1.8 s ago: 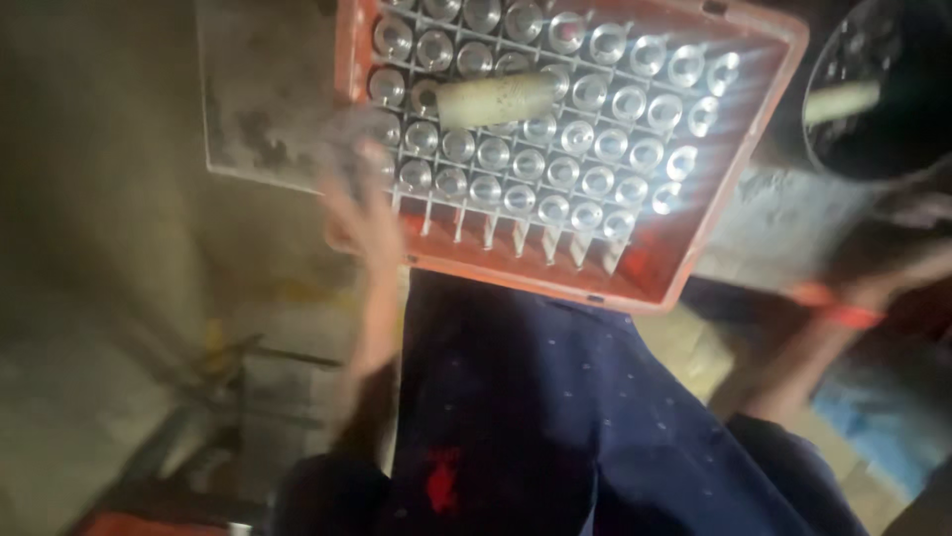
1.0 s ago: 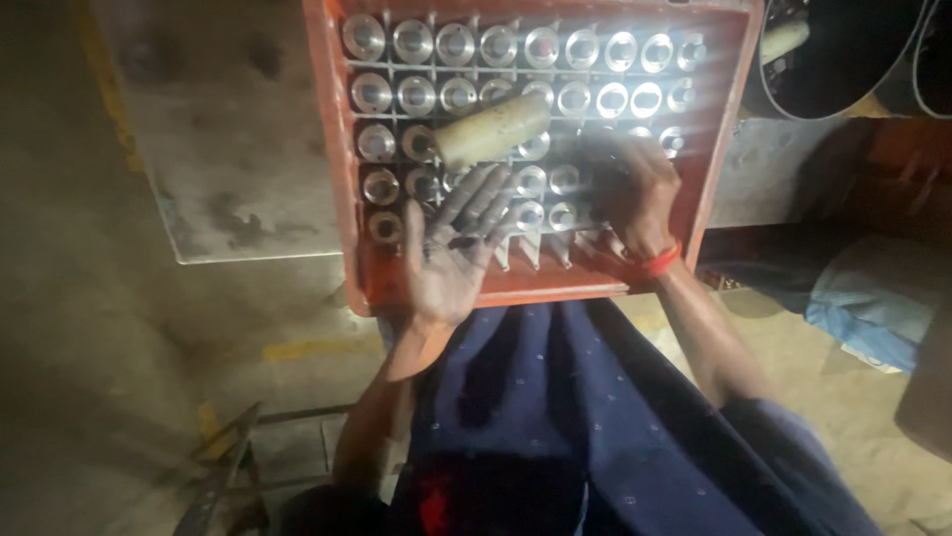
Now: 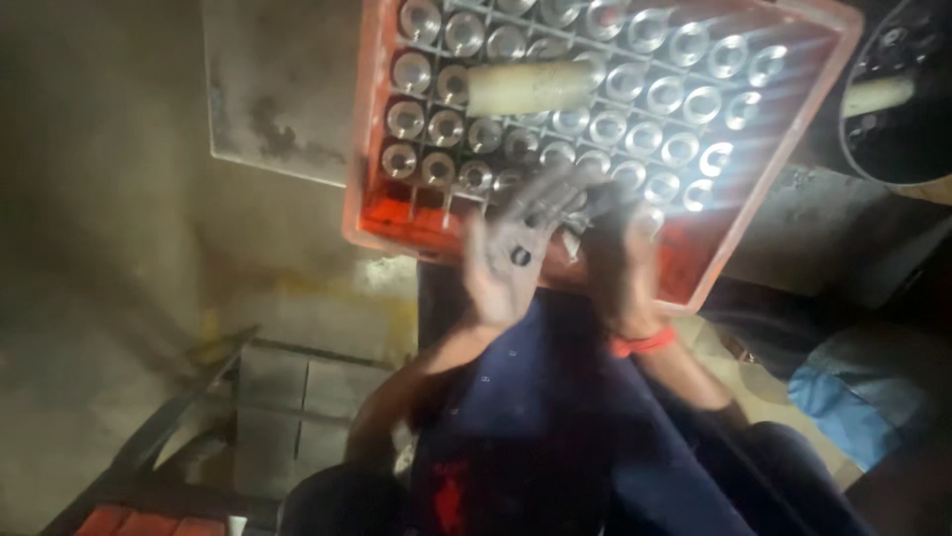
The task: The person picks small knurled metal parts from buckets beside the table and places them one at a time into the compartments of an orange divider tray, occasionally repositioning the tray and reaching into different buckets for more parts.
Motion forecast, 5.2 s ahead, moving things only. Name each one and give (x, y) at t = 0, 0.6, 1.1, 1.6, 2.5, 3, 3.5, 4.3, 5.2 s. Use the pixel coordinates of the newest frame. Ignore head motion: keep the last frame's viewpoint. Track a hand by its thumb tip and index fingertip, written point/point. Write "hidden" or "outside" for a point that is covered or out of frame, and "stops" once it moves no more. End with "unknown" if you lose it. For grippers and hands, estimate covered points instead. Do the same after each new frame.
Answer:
cream plastic rod: (528, 86) (528, 86) (528, 86) (520, 83) (798, 230) (697, 123) (691, 188) (601, 46) (642, 207)
handful of small dark rings: (521, 256) (852, 211) hidden hidden hidden hidden hidden hidden hidden
left hand: (475, 216)/(565, 165) (454, 301)/(462, 208) (458, 245)/(452, 176) (521, 124)/(504, 71) (363, 179)/(349, 134) (340, 144)/(317, 112) (340, 144)/(330, 109) (358, 143)/(350, 105) (346, 148)/(343, 113)
right hand: (620, 208)/(605, 203) (903, 202)/(920, 169) outside (819, 203)/(783, 148) (731, 221)/(838, 180) (652, 172)/(699, 118) (679, 220)/(726, 179) (595, 90)/(644, 18) (630, 233)/(671, 203)

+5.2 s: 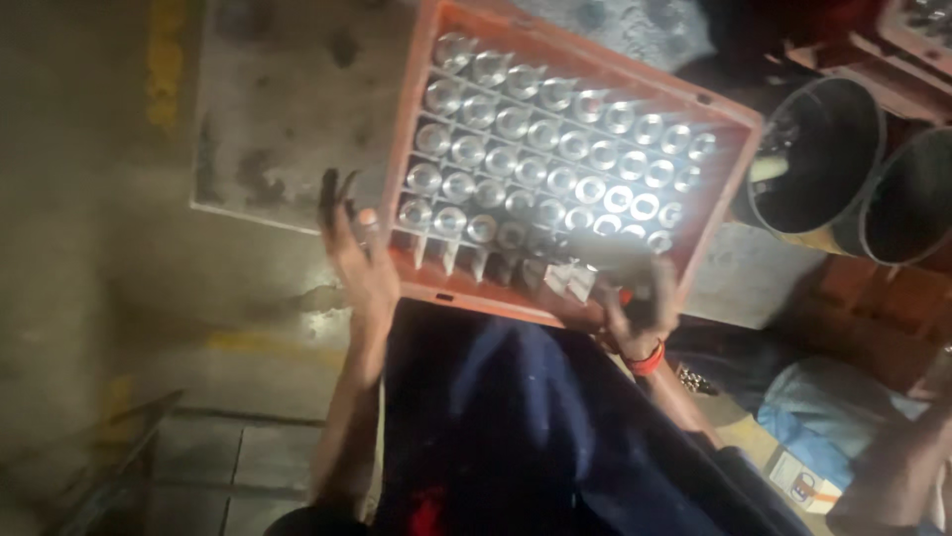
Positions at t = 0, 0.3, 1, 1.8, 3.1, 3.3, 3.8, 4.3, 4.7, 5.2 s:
orange divider tray: (562, 167) (562, 167) (562, 167) (578, 184) (567, 190) stops
cream plastic rod: (613, 256) (645, 271) outside hidden hidden hidden hidden hidden hidden hidden
shiny metal cylinder: (454, 52) (454, 52) (454, 52) (454, 52) (453, 52) (453, 52) (429, 32) (448, 47) stops
shiny metal cylinder: (489, 67) (489, 67) (489, 67) (489, 67) (486, 64) (486, 64) (588, 77) (485, 63) stops
shiny metal cylinder: (474, 112) (474, 112) (474, 112) hidden hidden hidden hidden hidden (475, 104) (526, 135)
left hand: (364, 208)/(351, 174) (348, 209)/(325, 182) (304, 207)/(283, 185) (429, 100)/(422, 67) (448, 50)/(444, 11) (456, 54)/(446, 18) outside (449, 85)/(453, 59) (449, 98)/(442, 62) (452, 118)/(434, 78)
right hand: (601, 278)/(634, 252) (648, 291)/(694, 260) (935, 165)/outside (572, 147)/(578, 113) (485, 84)/(479, 57) (486, 73)/(480, 45) (591, 60)/(571, 29) (508, 121)/(510, 80) (475, 109)/(465, 97) (510, 126)/(519, 100)

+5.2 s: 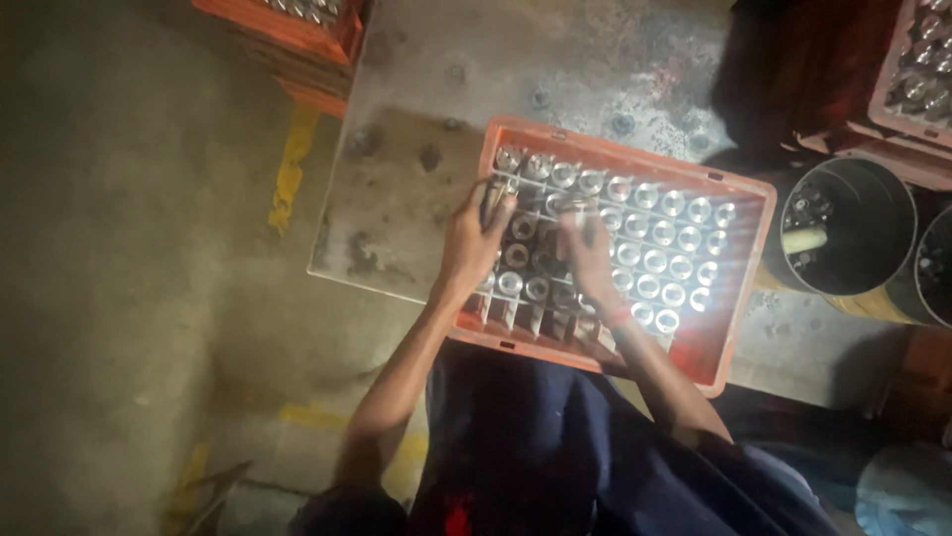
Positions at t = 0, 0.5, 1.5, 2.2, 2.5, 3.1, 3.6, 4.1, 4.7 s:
shiny metal cylinder: (574, 217) (531, 196) stops
shiny metal cylinder: hidden hidden hidden (590, 254) (527, 260) (519, 249) hidden hidden hidden
shiny metal cylinder: hidden hidden hidden hidden hidden (511, 284) (567, 298) (511, 286) hidden
left hand: (513, 208)/(498, 180) (501, 233)/(491, 208) (489, 242)/(497, 220) (492, 243)/(474, 227) (500, 281)/(499, 248) (492, 284)/(477, 255) (471, 258)/(490, 263) (494, 268)/(498, 250) (583, 170)/(572, 150)
right hand: (560, 212)/(567, 192) (538, 237)/(533, 219) (549, 254)/(545, 233) (593, 238)/(580, 224) (530, 289)/(524, 261) (503, 305)/(498, 286) (567, 279)/(565, 258) (545, 298)/(541, 267) (636, 176)/(645, 154)

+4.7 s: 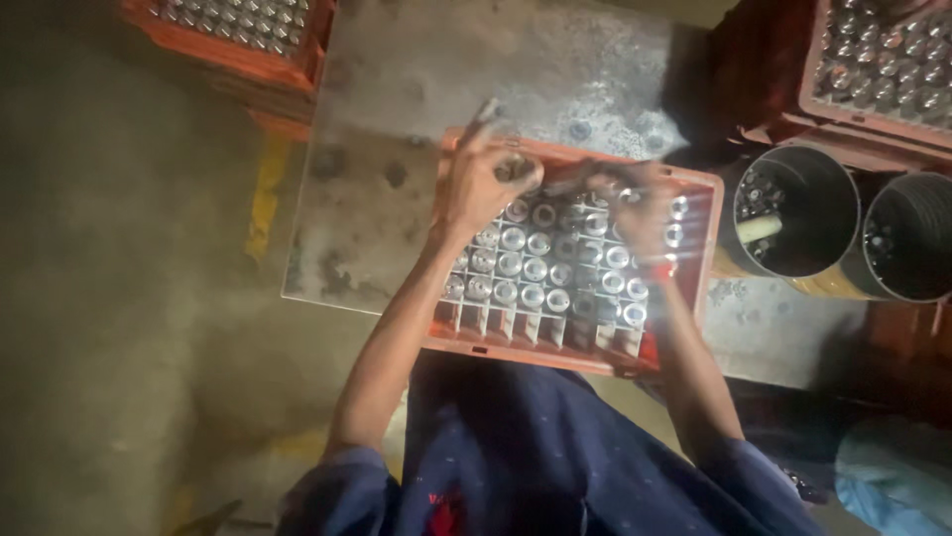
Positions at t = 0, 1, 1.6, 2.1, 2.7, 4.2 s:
left hand: (539, 174)/(527, 157) (528, 210)/(516, 194) (510, 234)/(519, 213) (516, 244)/(505, 235) (512, 264)/(518, 241) (514, 302)/(503, 280)
right hand: (589, 177)/(596, 156) (555, 224)/(558, 204) (557, 248)/(561, 215) (555, 259)/(552, 242) (558, 278)/(560, 242) (531, 316)/(521, 298)

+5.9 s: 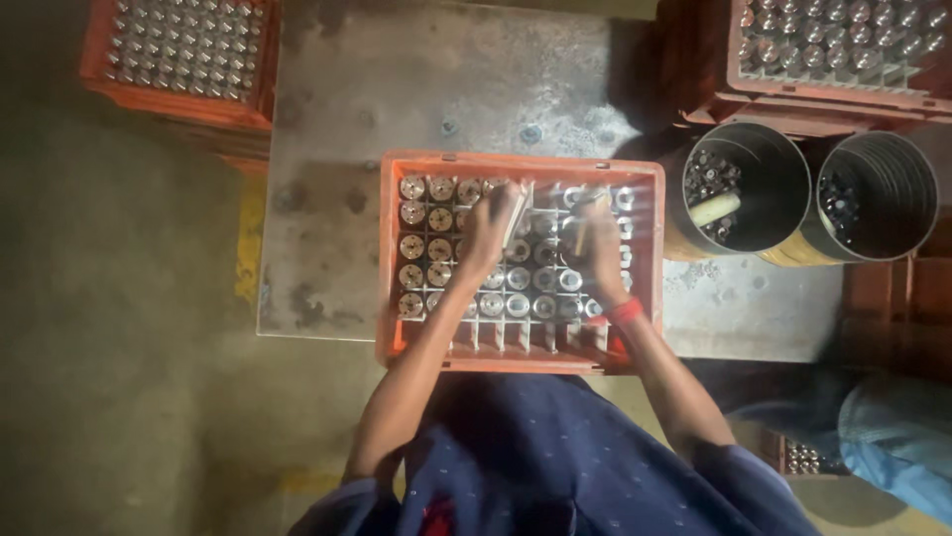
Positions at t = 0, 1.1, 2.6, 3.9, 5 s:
shiny metal cylinder: (544, 278) (544, 278) hidden (617, 278) (546, 280)
shiny metal cylinder: (544, 307) (544, 307) (544, 307) hidden (615, 308)
left hand: (523, 193)/(516, 186) (527, 222)/(521, 210) (531, 254)/(520, 238) (518, 272)/(507, 257) (499, 300)/(507, 287)
right hand: (584, 211)/(556, 197) (642, 213)/(593, 222) (580, 262)/(586, 241) (640, 262)/(617, 254) (655, 285)/(627, 272)

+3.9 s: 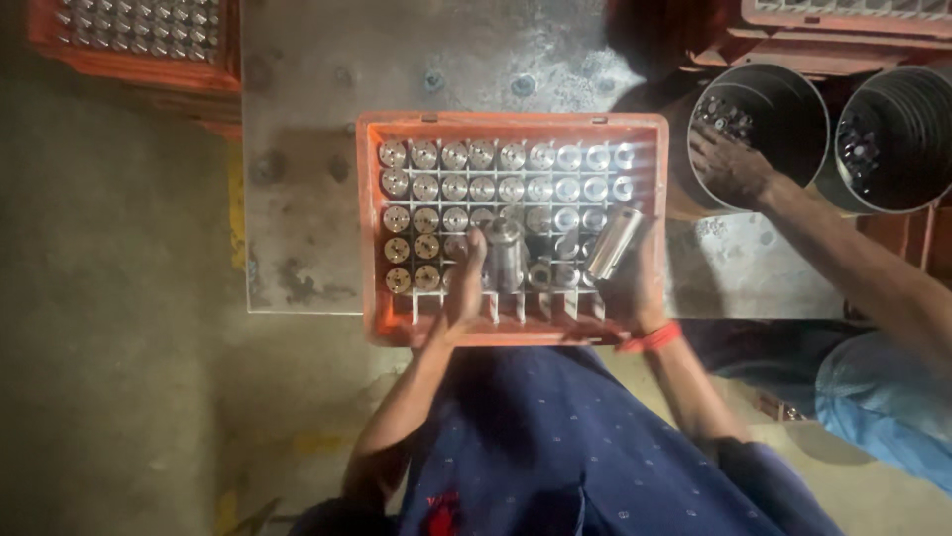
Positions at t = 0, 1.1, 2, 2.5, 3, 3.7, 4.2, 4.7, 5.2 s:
shiny metal cylinder: (614, 244) (539, 247) hidden hidden hidden hidden hidden hidden hidden
shiny metal cylinder: (598, 156) (598, 156) (637, 165) (660, 170) (590, 157) stops
shiny metal cylinder: hidden (593, 219) hidden hidden hidden hidden (588, 221) (678, 224) (592, 218)
left hand: (510, 239)/(498, 223) (490, 271)/(499, 256) (578, 155)/(563, 127) (543, 119)/(571, 140) (563, 187)/(555, 160) (570, 201)/(559, 178) (563, 229)/(550, 206) (553, 197)/(551, 180) (556, 240)/(562, 220)
right hand: (639, 225)/(615, 216) (655, 249)/(625, 234) (598, 156)/(590, 130) (657, 140)/(660, 117) (588, 214)/(588, 192) (637, 199)/(630, 186) (591, 240)/(590, 219) (737, 204)/(679, 191) (616, 253)/(609, 235)

